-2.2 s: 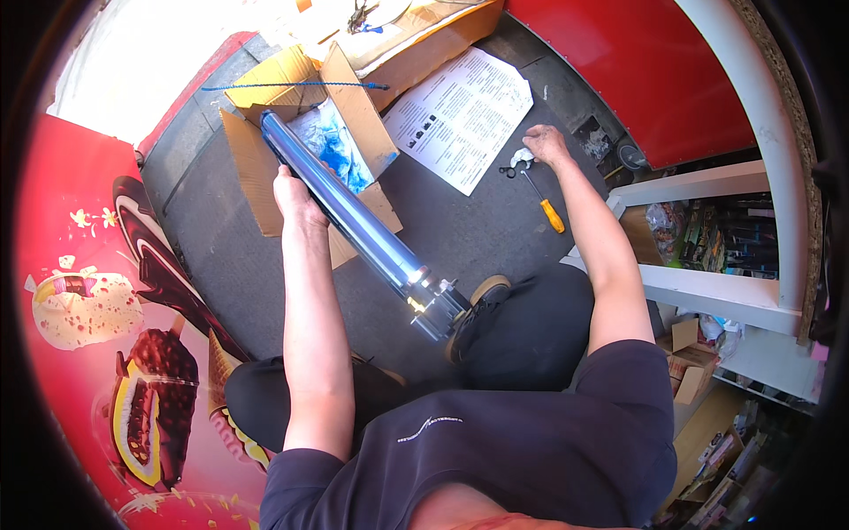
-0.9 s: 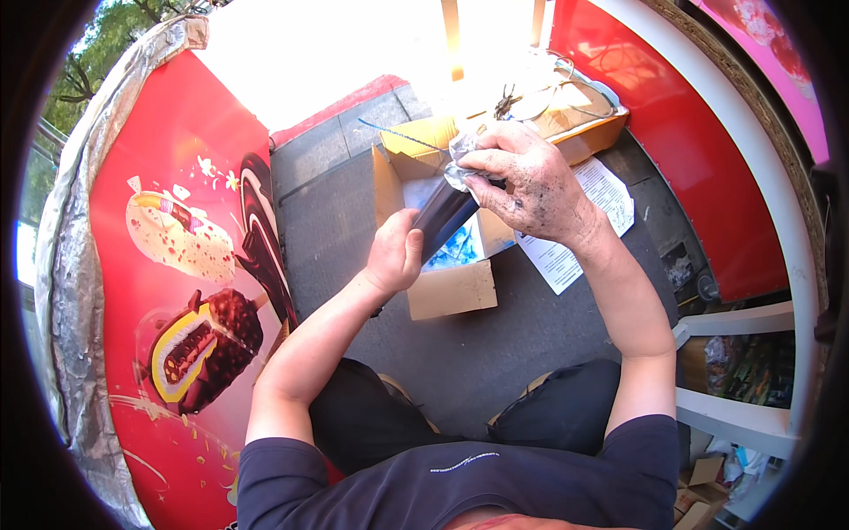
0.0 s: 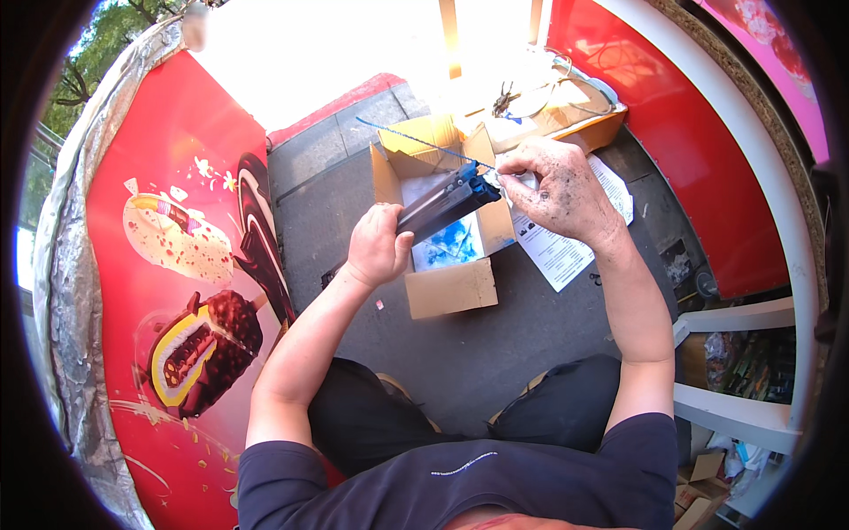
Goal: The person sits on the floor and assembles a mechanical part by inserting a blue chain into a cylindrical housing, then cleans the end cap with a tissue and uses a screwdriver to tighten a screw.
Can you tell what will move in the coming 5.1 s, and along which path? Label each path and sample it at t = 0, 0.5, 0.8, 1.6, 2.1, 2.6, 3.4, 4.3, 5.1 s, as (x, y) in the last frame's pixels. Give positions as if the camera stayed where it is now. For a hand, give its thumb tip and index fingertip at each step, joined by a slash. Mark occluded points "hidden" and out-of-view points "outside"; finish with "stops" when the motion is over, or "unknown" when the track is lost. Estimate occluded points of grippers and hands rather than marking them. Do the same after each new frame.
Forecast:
blue and black printer drum unit: (424, 217) (423, 217) (420, 216) (354, 220) (342, 239) (306, 261) (293, 269) (320, 269) (327, 283)
crumpled stained white tissue: (520, 183) (488, 194) (489, 181) (500, 284) (495, 314) (460, 357) (449, 367) (458, 373) (456, 379)
left hand: (415, 231)/(402, 211) (417, 235)/(402, 212) (415, 225)/(401, 205) (262, 178)/(296, 163) (267, 170)/(287, 170) (241, 160)/(253, 161) (228, 160)/(235, 165) (262, 161)/(261, 169) (273, 188)/(273, 194)
right hand: (503, 169)/(502, 159) (500, 194)/(498, 184) (500, 181)/(499, 171) (486, 253)/(486, 266) (465, 291)/(450, 294) (409, 317)/(398, 348) (404, 325)/(384, 356) (412, 337)/(423, 361) (408, 342)/(421, 371)

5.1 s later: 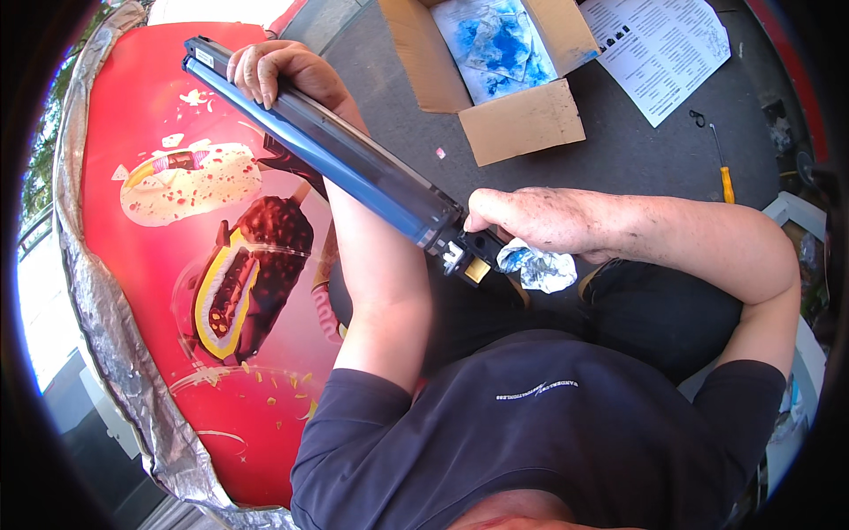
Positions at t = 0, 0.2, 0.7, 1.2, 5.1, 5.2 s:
blue and black printer drum unit: (342, 156) (344, 145) (304, 90) (297, 87) (360, 46) (360, 44)
crumpled stained white tissue: (537, 266) (539, 249) (673, 129) (648, 130) stops
left hand: (227, 81)/(229, 87) (234, 72)/(235, 78) (196, 44)/(222, 18) (222, 83)/(263, 53) (333, 58)/(347, 42) (334, 58)/(348, 42)
right hand: (462, 217)/(488, 253) (464, 210)/(480, 239) (648, 97)/(665, 106) outside unknown

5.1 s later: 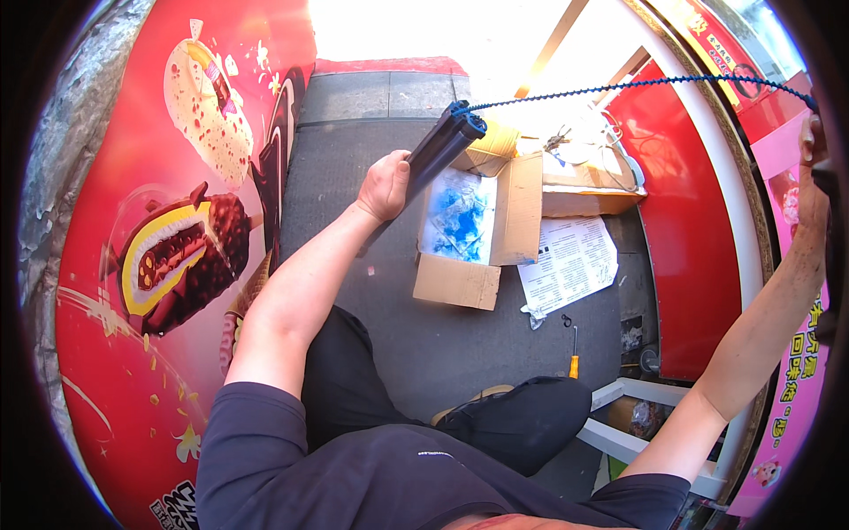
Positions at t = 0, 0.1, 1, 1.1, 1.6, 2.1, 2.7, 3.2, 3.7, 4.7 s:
blue and black printer drum unit: (422, 170) (424, 168) (442, 172) (442, 173) (452, 177) (463, 190) (469, 193) (468, 202) (468, 204) (491, 217)
long thin blue spiral rod: hidden (637, 90) (549, 91) (533, 97) (528, 115) (549, 141) (567, 151) (565, 171) (552, 174) (559, 188)
left hand: (407, 163)/(412, 157) (408, 163)/(413, 157) (422, 171)/(428, 166) (424, 171)/(429, 167) (431, 172)/(438, 172) (447, 184)/(449, 177) (453, 186)/(454, 187) (454, 192)/(456, 190) (456, 194)/(455, 189) (472, 207)/(470, 205)

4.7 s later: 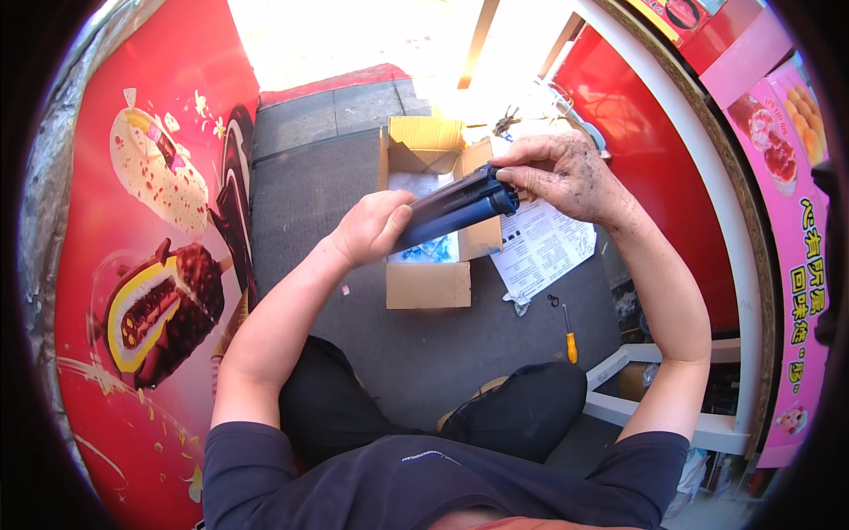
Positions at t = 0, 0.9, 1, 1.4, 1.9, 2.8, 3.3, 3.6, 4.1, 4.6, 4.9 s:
blue and black printer drum unit: (435, 216) (510, 280) (514, 281) (544, 289) (550, 285) (542, 283) (549, 283) (542, 275) stops
small black plastic ring clip: (553, 301) (553, 301) (553, 301) (553, 301) (553, 301) (547, 298) (558, 278) (567, 261) (579, 252) (563, 259) (551, 257)
left hand: (412, 210)/(414, 208) (483, 279)/(501, 274) (493, 280)/(508, 279) (526, 288)/(543, 273) (538, 287)/(543, 265) (542, 274)/(533, 269) (544, 274)/(537, 272) (534, 263)/(532, 265) (538, 252)/(541, 256) (536, 247)/(550, 258) (531, 243)/(552, 249)
right hand: (502, 173)/(492, 165) (550, 237)/(525, 210) (554, 241)/(529, 214) (565, 270)/(543, 246) (569, 249)/(547, 244) (547, 300)/(549, 294) (546, 299)/(550, 293) (572, 266)/(570, 261) (588, 254)/(578, 246) (564, 260)/(552, 251) (552, 259)/(545, 249)

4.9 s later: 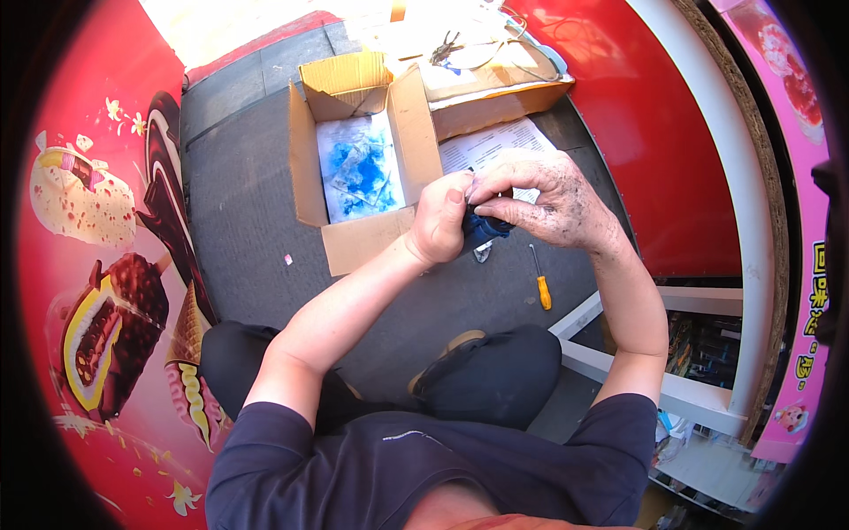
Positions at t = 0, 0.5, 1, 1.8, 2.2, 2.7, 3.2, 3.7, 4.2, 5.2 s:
crumpled stained white tissue: (483, 252) (483, 252) (483, 252) (483, 252) (483, 252) (483, 252) (483, 252) (483, 252) (477, 250) (495, 207)
small black plastic ring clip: (478, 209) (495, 210) (497, 212) (503, 215) (503, 213) (508, 217) (509, 216) (530, 196) (494, 279) (494, 279)
left hand: (459, 189)/(496, 192) (468, 192)/(484, 195) (482, 212)/(483, 197) (480, 215)/(481, 196) (478, 218)/(479, 199) (486, 222)/(485, 203) (486, 221)/(486, 204) (486, 220)/(486, 201) (455, 207)/(468, 192) (469, 191)/(490, 190)
right hand: (489, 208)/(477, 195) (507, 232)/(505, 189) (505, 238)/(502, 201) (505, 237)/(502, 199) (506, 237)/(507, 199) (512, 240)/(516, 203) (512, 240)/(514, 202) (538, 223)/(537, 191) (488, 259)/(493, 243) (511, 220)/(505, 202)

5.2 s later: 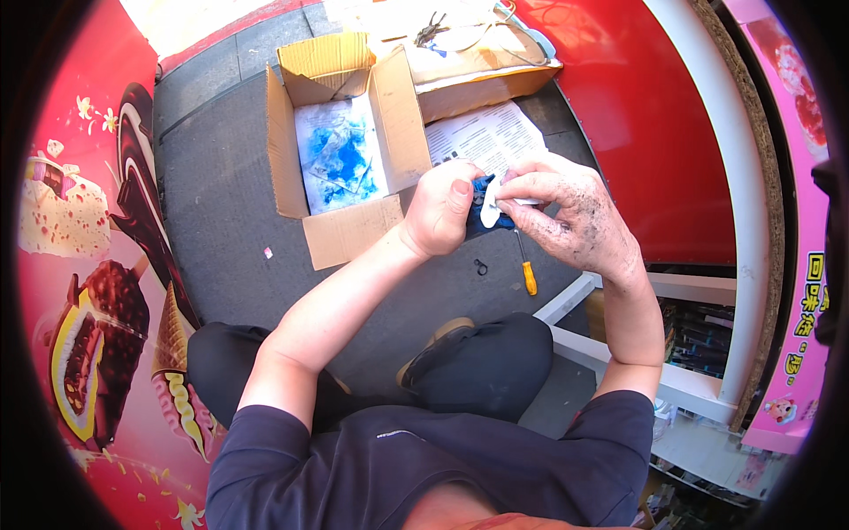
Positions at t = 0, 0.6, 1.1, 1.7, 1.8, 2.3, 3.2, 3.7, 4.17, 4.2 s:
blue and black printer drum unit: (480, 207) (485, 211) (492, 212) (492, 213) (489, 215) (499, 228) stops
crumpled stained white tissue: (496, 201) (507, 209) (509, 228) (521, 223) (510, 227) (514, 205) (544, 212) (542, 231) (555, 215) (558, 215)
left hand: (466, 183)/(485, 180) (471, 187)/(487, 184) (481, 190)/(490, 191) (477, 188)/(487, 190) (479, 189)/(490, 194) stops
right hand: (511, 215)/(505, 195) (521, 225)/(508, 203) (530, 242)/(516, 227) (538, 235)/(529, 220) (527, 231)/(518, 218) (537, 195)/(524, 183) (549, 210)/(535, 197) (544, 235)/(539, 225) (549, 221)/(544, 210) (550, 222)/(546, 211)

